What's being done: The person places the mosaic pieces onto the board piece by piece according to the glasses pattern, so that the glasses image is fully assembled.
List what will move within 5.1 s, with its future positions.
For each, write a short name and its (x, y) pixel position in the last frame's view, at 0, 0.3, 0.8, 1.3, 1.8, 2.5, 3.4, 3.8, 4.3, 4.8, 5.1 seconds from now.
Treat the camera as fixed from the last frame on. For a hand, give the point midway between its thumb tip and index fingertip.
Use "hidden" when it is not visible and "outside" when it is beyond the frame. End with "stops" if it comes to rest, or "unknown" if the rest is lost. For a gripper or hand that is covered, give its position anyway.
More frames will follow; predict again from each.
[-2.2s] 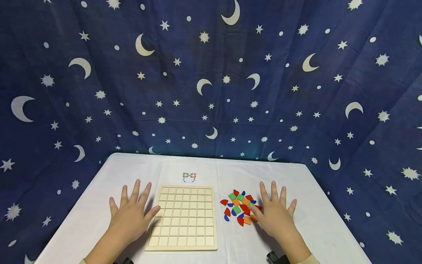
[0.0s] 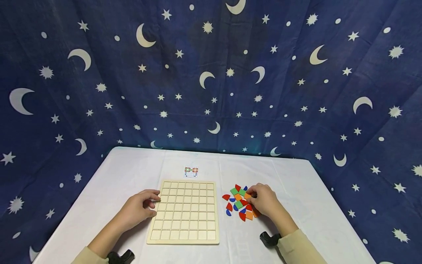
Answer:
orange square tile: (248, 197) (248, 196) (246, 195) (230, 193) (212, 190) (203, 193) stops
right hand: (248, 199) (248, 198) (246, 197) (230, 196) (211, 192) (203, 194) (209, 190) (231, 192) (247, 201) (244, 204) (245, 204)

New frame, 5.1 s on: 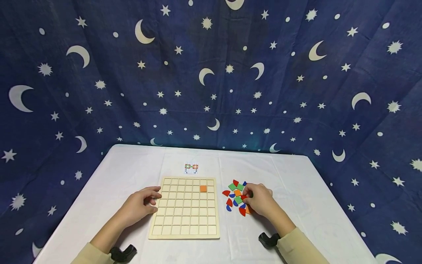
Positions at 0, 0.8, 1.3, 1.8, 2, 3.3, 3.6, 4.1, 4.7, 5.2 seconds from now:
red quarter-circle tile: (244, 197) (231, 190) (217, 188) (211, 188) stops
right hand: (245, 200) (233, 191) (219, 188) (213, 188) (212, 190) (226, 190) (235, 194) (248, 201) (241, 195) (239, 195)

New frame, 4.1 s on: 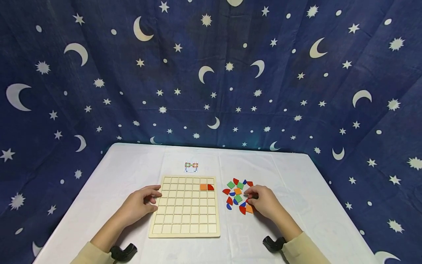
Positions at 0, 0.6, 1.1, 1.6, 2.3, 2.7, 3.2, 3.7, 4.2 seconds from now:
orange square tile: (238, 191) (238, 191) (237, 190) (223, 193) (212, 195) stops
right hand: (248, 199) (241, 193) (239, 193) (225, 196) (213, 197) (214, 196) (213, 195) (217, 196) (237, 197)

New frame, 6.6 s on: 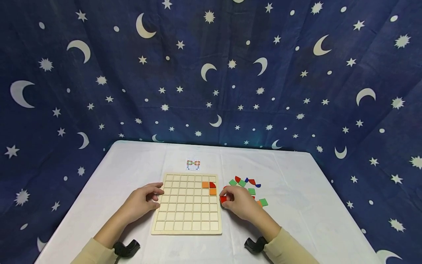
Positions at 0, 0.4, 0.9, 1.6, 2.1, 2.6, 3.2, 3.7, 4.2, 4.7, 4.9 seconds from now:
red quarter-circle tile: (223, 199) (215, 199) stops
orange square tile: (251, 206) (251, 206) (251, 206) (251, 206) (251, 206) (251, 206) (250, 205) (239, 200) (220, 199) (207, 198) (206, 198)
right hand: (222, 202) (213, 202) (213, 202) (214, 200) (234, 202) (252, 208) (251, 208) (241, 203) (221, 201) (209, 201) (208, 201)

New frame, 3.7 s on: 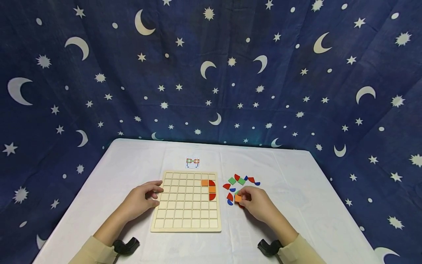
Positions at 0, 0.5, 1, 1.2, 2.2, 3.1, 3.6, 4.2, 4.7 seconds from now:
orange square tile: (238, 198) (219, 197) (207, 196) stops
right hand: (240, 201) (221, 199) (208, 199) (207, 199) (206, 198) (229, 190) (239, 180) stops

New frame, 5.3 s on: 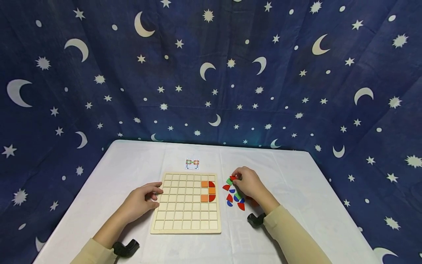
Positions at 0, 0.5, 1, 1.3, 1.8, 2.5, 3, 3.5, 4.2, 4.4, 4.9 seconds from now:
red quarter-circle tile: (233, 177) (224, 184) (207, 194) (200, 196) (197, 197) stops
right hand: (233, 181) (224, 188) (208, 197) (201, 199) (196, 200) (197, 200) (200, 199) (217, 201) (248, 204) (255, 204) (255, 206)

